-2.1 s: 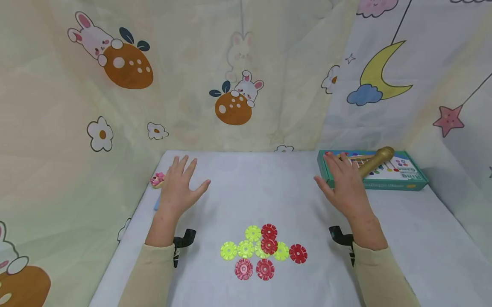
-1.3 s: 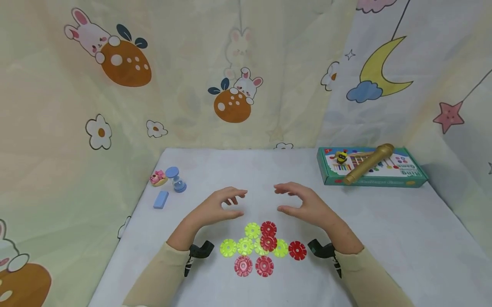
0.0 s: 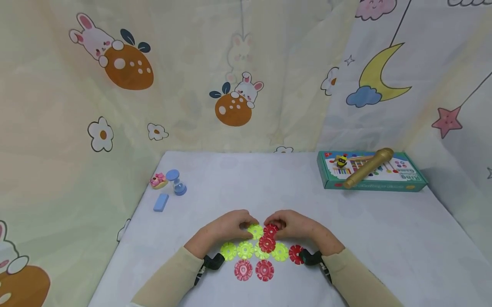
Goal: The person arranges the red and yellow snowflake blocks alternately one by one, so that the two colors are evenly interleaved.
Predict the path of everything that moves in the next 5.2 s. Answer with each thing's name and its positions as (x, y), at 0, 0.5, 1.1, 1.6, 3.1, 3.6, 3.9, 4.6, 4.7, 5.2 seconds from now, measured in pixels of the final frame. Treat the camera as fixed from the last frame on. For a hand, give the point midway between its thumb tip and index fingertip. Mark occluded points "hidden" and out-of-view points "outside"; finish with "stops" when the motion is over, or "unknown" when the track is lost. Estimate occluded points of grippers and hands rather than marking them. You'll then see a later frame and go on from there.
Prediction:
yellow snowflake block: (255, 232) (253, 232) (252, 231) (253, 231) (202, 202) stops
red snowflake block: (271, 231) (270, 230) (271, 230) (271, 230) (271, 231) (273, 230) (275, 226) (247, 199) (240, 195) (214, 195)
left hand: (257, 234) (256, 235) (256, 236) (257, 236) (204, 202) stops
right hand: (270, 233) (268, 233) (268, 234) (269, 234) (270, 235) (274, 234) (277, 225) (251, 198) (244, 194) (218, 195)

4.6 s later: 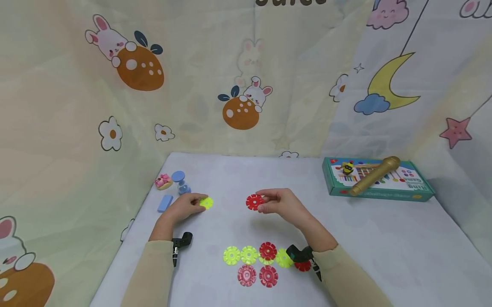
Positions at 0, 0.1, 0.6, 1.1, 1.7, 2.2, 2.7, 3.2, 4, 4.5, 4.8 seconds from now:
red snowflake block: (254, 202) (247, 198) (220, 197) (219, 204) stops
yellow snowflake block: (231, 255) (231, 255) (231, 255) (231, 255) (231, 255) (231, 255) (231, 255) (233, 258) (234, 203) stops
left hand: (207, 204) (208, 204) (208, 203) (207, 204) (220, 204) (221, 205) (221, 205) (221, 205) (221, 205) (221, 205) (231, 204)
right hand: (257, 201) (250, 197) (224, 198) (223, 205) (226, 204) (231, 214) (228, 259) (231, 258) (235, 202) (238, 206) (238, 205)

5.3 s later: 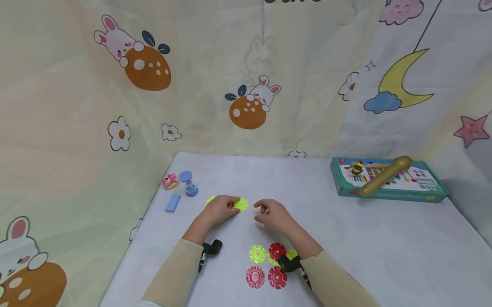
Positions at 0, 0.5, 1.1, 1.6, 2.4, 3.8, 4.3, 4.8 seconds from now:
red snowflake block: (278, 251) (277, 250) (266, 220) (255, 207) stops
yellow snowflake block: (258, 254) (258, 254) (258, 254) (258, 254) (258, 254) (253, 250) (272, 207) (269, 207)
left hand: (242, 206) (242, 206) (242, 206) (241, 206) (257, 207) stops
right hand: (256, 214) (277, 254) (270, 219) (259, 208) (261, 208) (259, 248) (275, 205) (275, 209)

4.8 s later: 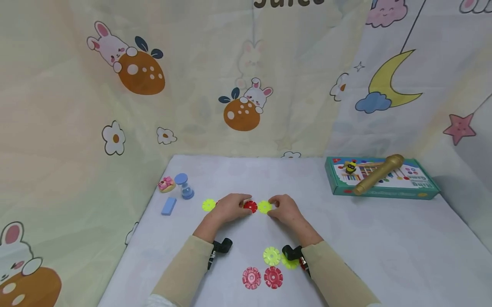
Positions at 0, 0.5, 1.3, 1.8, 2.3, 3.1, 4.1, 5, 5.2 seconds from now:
red snowflake block: (273, 277) (273, 277) (273, 278) (277, 236) (279, 206) stops
yellow snowflake block: (271, 256) (271, 256) (271, 256) (271, 256) (271, 256) (271, 256) (270, 249) (294, 206) (293, 206)
left hand: (254, 207) (265, 209) (265, 209) (265, 209) (264, 209) (282, 209) (281, 208) (282, 208) (287, 208)
right hand: (270, 209) (272, 210) (270, 283) (277, 233) (282, 207) (285, 208) (274, 251) (300, 209) (300, 208)

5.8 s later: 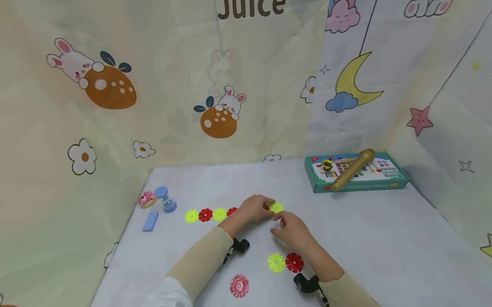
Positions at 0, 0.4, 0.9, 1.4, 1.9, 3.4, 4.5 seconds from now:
red snowflake block: (239, 286) (239, 286) (246, 278) (294, 211) (290, 209) stops
yellow snowflake block: (276, 263) (276, 263) (276, 263) (276, 263) (276, 263) (276, 255) (302, 210)
left hand: (277, 209) (279, 211) (278, 211) (278, 211) (282, 209) (295, 211) (297, 209)
right hand: (273, 228) (237, 290) (243, 279) (294, 212) (297, 211) (279, 252) (308, 211)

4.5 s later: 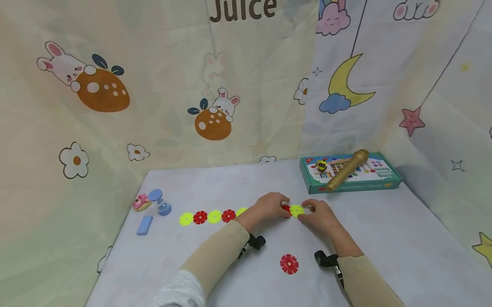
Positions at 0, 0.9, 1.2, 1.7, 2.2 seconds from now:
red snowflake block: (289, 263) (289, 263) (289, 263) (294, 249) (315, 208)
left hand: (292, 210) (302, 211) stops
right hand: (303, 212) (306, 213) (294, 250) (295, 244) (319, 209)

